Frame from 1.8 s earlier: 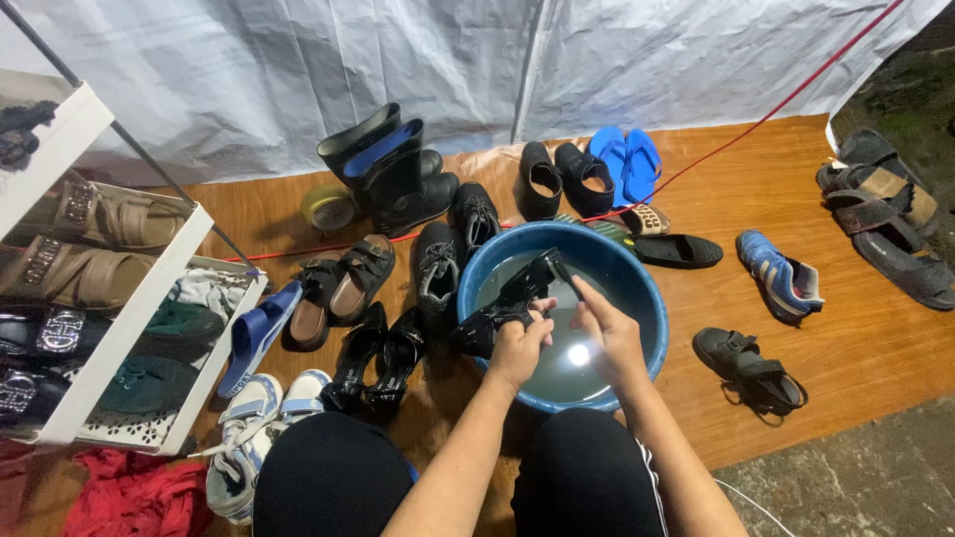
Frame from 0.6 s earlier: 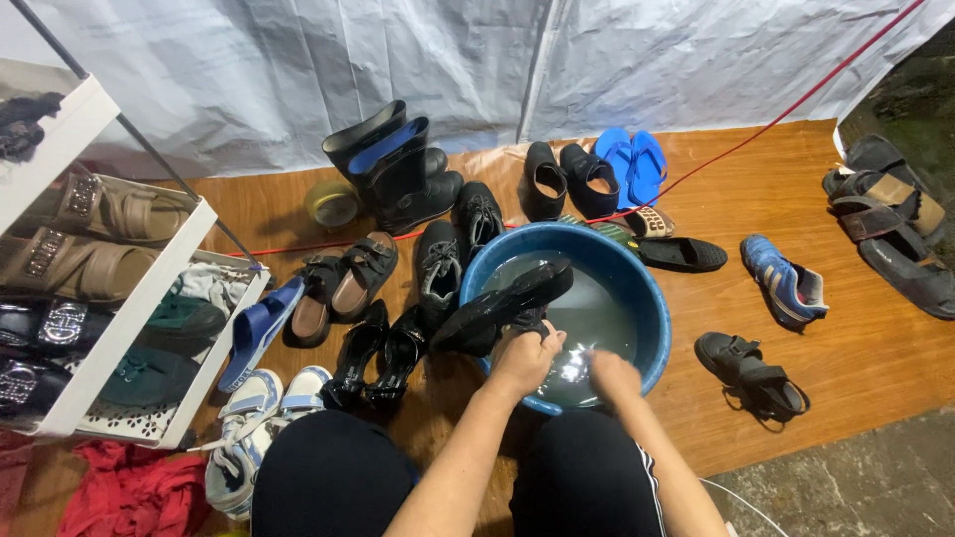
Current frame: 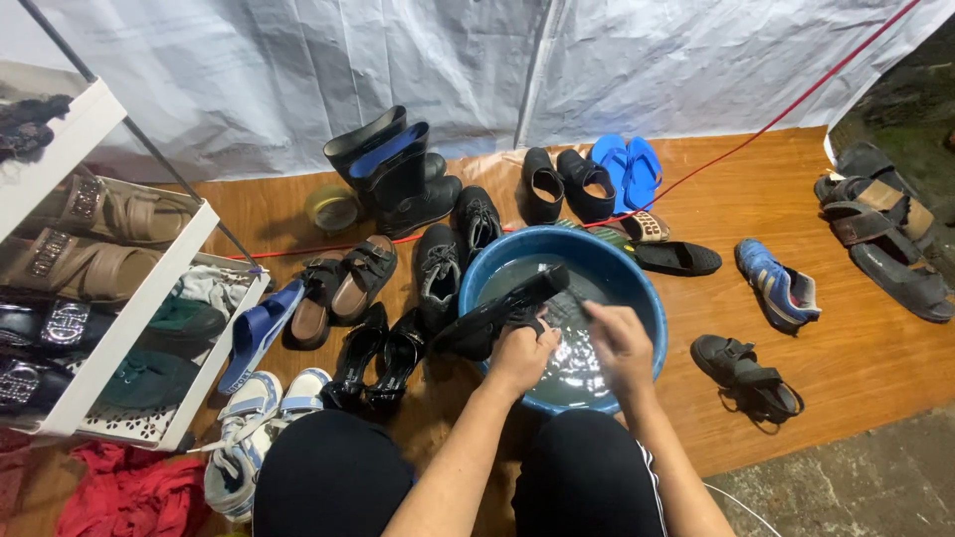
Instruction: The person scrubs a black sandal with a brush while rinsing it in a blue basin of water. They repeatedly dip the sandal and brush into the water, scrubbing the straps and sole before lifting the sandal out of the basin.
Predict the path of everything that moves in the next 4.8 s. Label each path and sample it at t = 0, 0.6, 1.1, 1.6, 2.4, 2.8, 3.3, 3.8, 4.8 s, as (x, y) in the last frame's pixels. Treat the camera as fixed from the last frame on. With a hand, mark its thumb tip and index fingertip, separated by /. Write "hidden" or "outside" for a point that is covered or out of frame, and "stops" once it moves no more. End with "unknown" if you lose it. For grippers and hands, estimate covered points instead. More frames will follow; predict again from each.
black strappy heeled sandal: (501, 310) (502, 309) (503, 313) (512, 307) (557, 306) (548, 304) (557, 291) stops
black toothbrush-style scrub brush: (582, 307) (586, 297) (576, 300) (588, 290) (593, 270) (599, 290) (586, 285) (602, 289) (605, 291)
left hand: (556, 331)/(553, 350) (556, 333)/(549, 354) (553, 333)/(552, 356) (555, 336)/(553, 360) (529, 324)/(486, 281) (541, 306)/(532, 279) (541, 298)/(526, 277) (527, 305)/(523, 272) (526, 304)/(520, 273)
right hand: (592, 331)/(585, 307) (602, 330)/(591, 304) (590, 333)/(586, 309) (595, 325)/(596, 302) (575, 307)/(583, 273) (564, 311)/(589, 250) (597, 329)/(592, 289) (602, 325)/(608, 290) (603, 328)/(609, 287)

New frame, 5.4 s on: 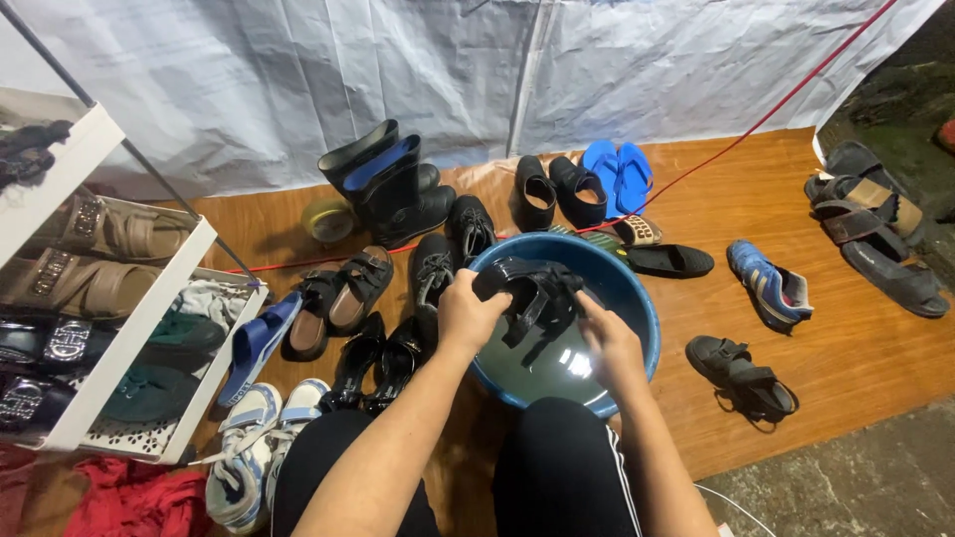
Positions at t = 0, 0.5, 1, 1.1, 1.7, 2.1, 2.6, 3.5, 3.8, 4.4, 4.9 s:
black strappy heeled sandal: (528, 294) (509, 288) (490, 273) (498, 270) (493, 264) (482, 260) (488, 275) (473, 252) (492, 270) (497, 276) (488, 271)
black toothbrush-style scrub brush: (571, 294) (547, 281) (576, 257) (569, 221) (507, 290) (496, 289) (508, 290) (538, 286) (509, 283) (555, 285) (542, 294)
left hand: (512, 299)/(486, 289) (485, 282)/(458, 281) (454, 269)/(422, 267) (453, 262)/(428, 264) (452, 260)/(433, 262) (450, 266)/(434, 268) (456, 270)/(439, 266) (444, 268)/(424, 248) (465, 281)/(453, 254) (465, 285)/(462, 257) (463, 280)/(448, 255)
right hand: (580, 329)/(577, 291) (580, 325)/(559, 280) (615, 304)/(597, 261) (618, 286)/(595, 239) (537, 332)/(523, 301) (513, 331)/(501, 297) (525, 329)/(515, 296) (560, 327)/(549, 298) (525, 326)/(516, 293) (562, 326)/(560, 294) (548, 328)/(545, 295)

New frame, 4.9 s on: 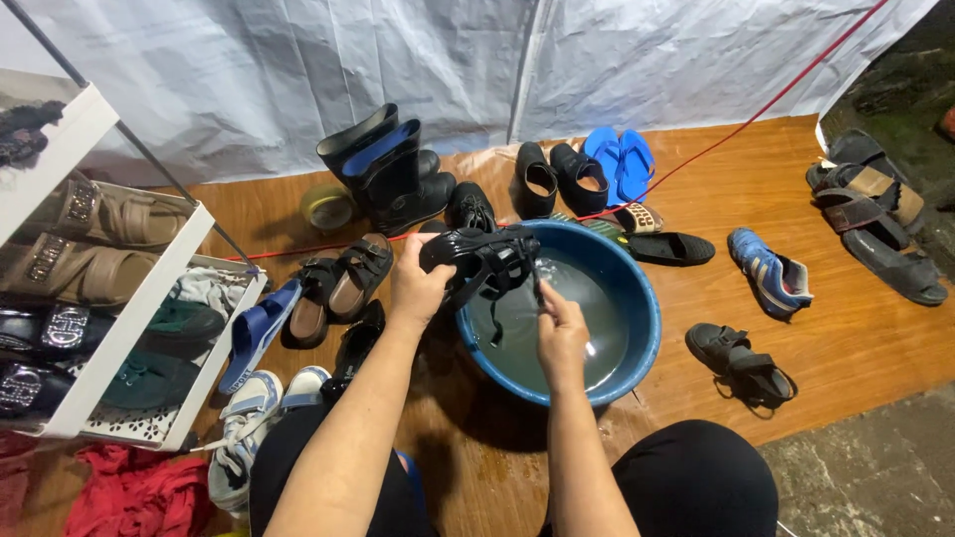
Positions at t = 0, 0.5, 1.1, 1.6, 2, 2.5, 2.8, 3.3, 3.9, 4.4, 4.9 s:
black strappy heeled sandal: (482, 260) (488, 273) (501, 303) (515, 295) (497, 294) (448, 271) (441, 272) (468, 279) (476, 261) (481, 264) (479, 269)
black toothbrush-style scrub brush: (537, 282) (543, 283) (583, 274) (584, 276) (564, 272) (502, 279) (506, 295) (515, 282) (521, 276) (536, 294) (527, 281)
left hand: (456, 269)/(441, 244) (469, 268)/(446, 258) (480, 289)/(458, 274) (509, 303)/(505, 309) (513, 269)/(528, 289) (475, 259)/(483, 257) (454, 245)/(472, 239) (502, 273)/(503, 261) (516, 310)/(504, 311) (513, 315)/(515, 313) (512, 318)/(502, 317)
right hand: (544, 316)/(540, 283) (517, 311)/(529, 295) (545, 295)/(550, 288) (540, 295)/(547, 288) (530, 305)/(530, 286) (519, 309)/(514, 281) (527, 321)/(521, 304) (528, 312)/(525, 288) (536, 308)/(534, 288) (562, 337)/(554, 312) (543, 310)/(538, 293)

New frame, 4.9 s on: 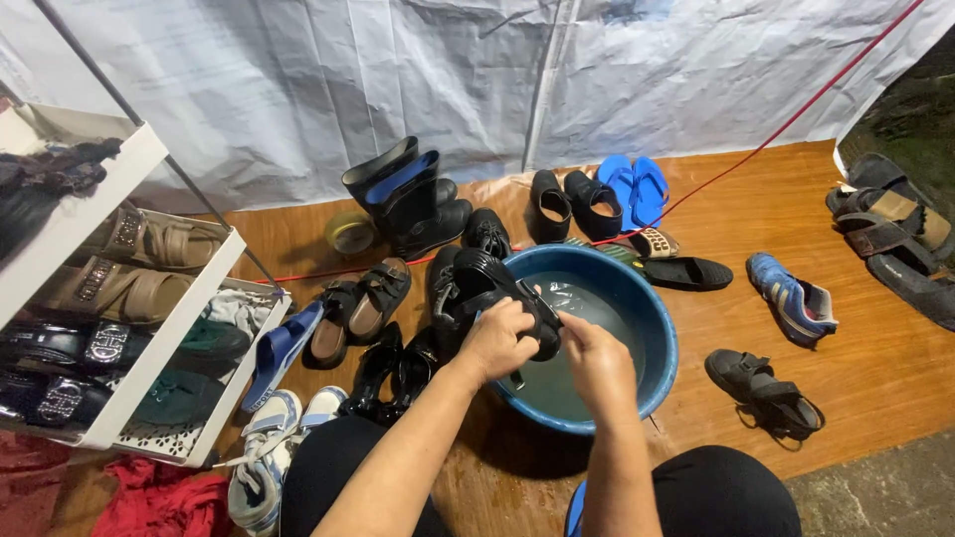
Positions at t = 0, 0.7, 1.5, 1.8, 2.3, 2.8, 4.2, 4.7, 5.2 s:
black strappy heeled sandal: (500, 295) (488, 294) (492, 294) (471, 287) (485, 307) (474, 311) (503, 331) (453, 290) (498, 327)
black toothbrush-style scrub brush: (546, 307) (561, 329) (553, 314) (542, 319) (532, 302) (534, 310) (531, 303) (522, 328) (522, 323)
left hand: (532, 343)/(521, 343) (531, 338)/(518, 334) (533, 330)/(523, 328) (523, 315)/(513, 315) (538, 323)/(526, 325) (518, 302)/(520, 312) (516, 314)/(525, 271) (477, 273)/(485, 253) (474, 267)/(484, 253)
right hand: (563, 336)/(557, 319) (592, 370)/(579, 342) (568, 347)/(559, 323) (569, 355)/(558, 331) (551, 340)/(546, 315) (558, 349)/(550, 324) (542, 336)/(540, 308) (549, 361)/(541, 335) (545, 356)/(539, 329)

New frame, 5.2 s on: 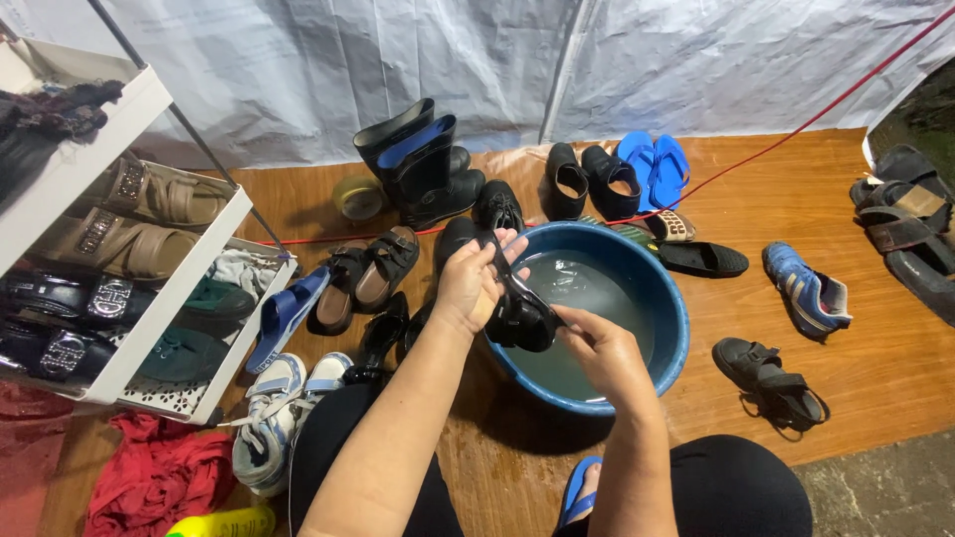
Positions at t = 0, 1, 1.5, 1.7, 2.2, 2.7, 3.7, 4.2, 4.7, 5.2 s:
black strappy heeled sandal: (512, 306) (435, 271) (418, 278) (428, 288) (424, 274) (458, 289) (503, 364) (543, 390) (486, 388) (491, 368)
black toothbrush-style scrub brush: (537, 303) (530, 298) (527, 297) (522, 295) (523, 294) (563, 300) (560, 225) (632, 220) (574, 255) (536, 278)
left hand: (491, 243)/(502, 228) (501, 249)/(473, 218) (487, 242)/(470, 220) (489, 241)/(480, 218) (496, 248)/(474, 216) (482, 239)/(459, 210) (544, 311)/(532, 256) (562, 298)/(561, 272) (543, 281)/(548, 292) (508, 263)/(514, 272)
right hand: (560, 338)/(555, 311) (554, 335)/(547, 309) (546, 334)/(541, 309) (541, 334)/(535, 308) (546, 336)/(539, 306) (563, 326)/(565, 303) (551, 239)/(566, 265) (609, 240)/(625, 269) (561, 284)/(564, 301) (541, 311)/(543, 283)

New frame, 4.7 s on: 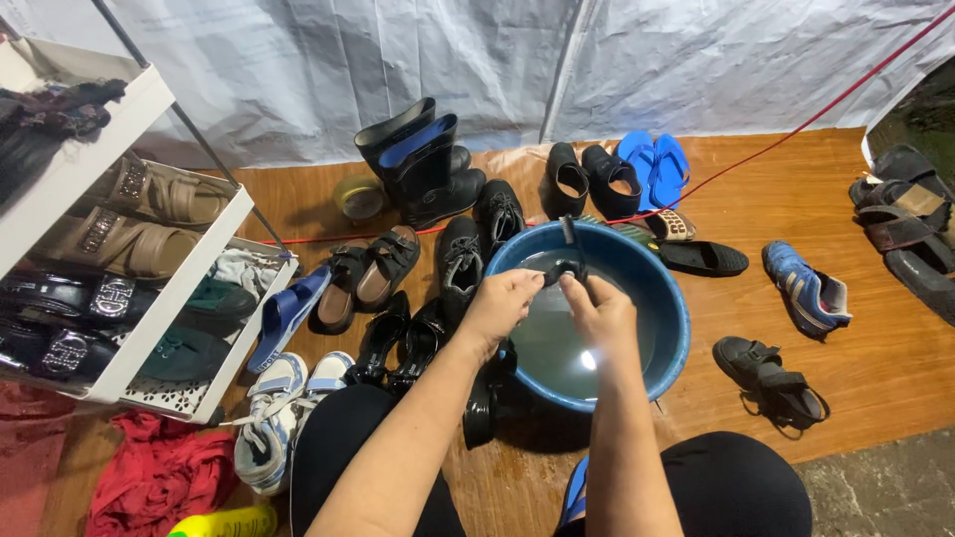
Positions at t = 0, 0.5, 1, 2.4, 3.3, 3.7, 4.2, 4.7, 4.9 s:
black strappy heeled sandal: (486, 385) (491, 365) (483, 366) (492, 391) (482, 371) (497, 388) (491, 383) (503, 357) (506, 367)
black toothbrush-style scrub brush: (575, 251) (536, 274) (552, 273) (563, 277) (538, 281) (570, 276) (532, 296) (542, 294) (575, 285)
left hand: (543, 277)/(549, 288) (508, 259)/(514, 268) (506, 258)/(515, 269) (535, 272)/(544, 287) (512, 274)/(515, 253) (518, 270)/(521, 255) (487, 250)/(492, 238) (495, 233)/(488, 214) (516, 265)/(493, 273)
right hand: (562, 280)/(565, 297) (542, 307)/(544, 279) (554, 306)/(558, 277) (564, 302)/(560, 274) (544, 314)/(546, 280) (558, 302)/(567, 281) (503, 327)/(510, 315) (514, 326)/(509, 318) (534, 315)/(548, 296)

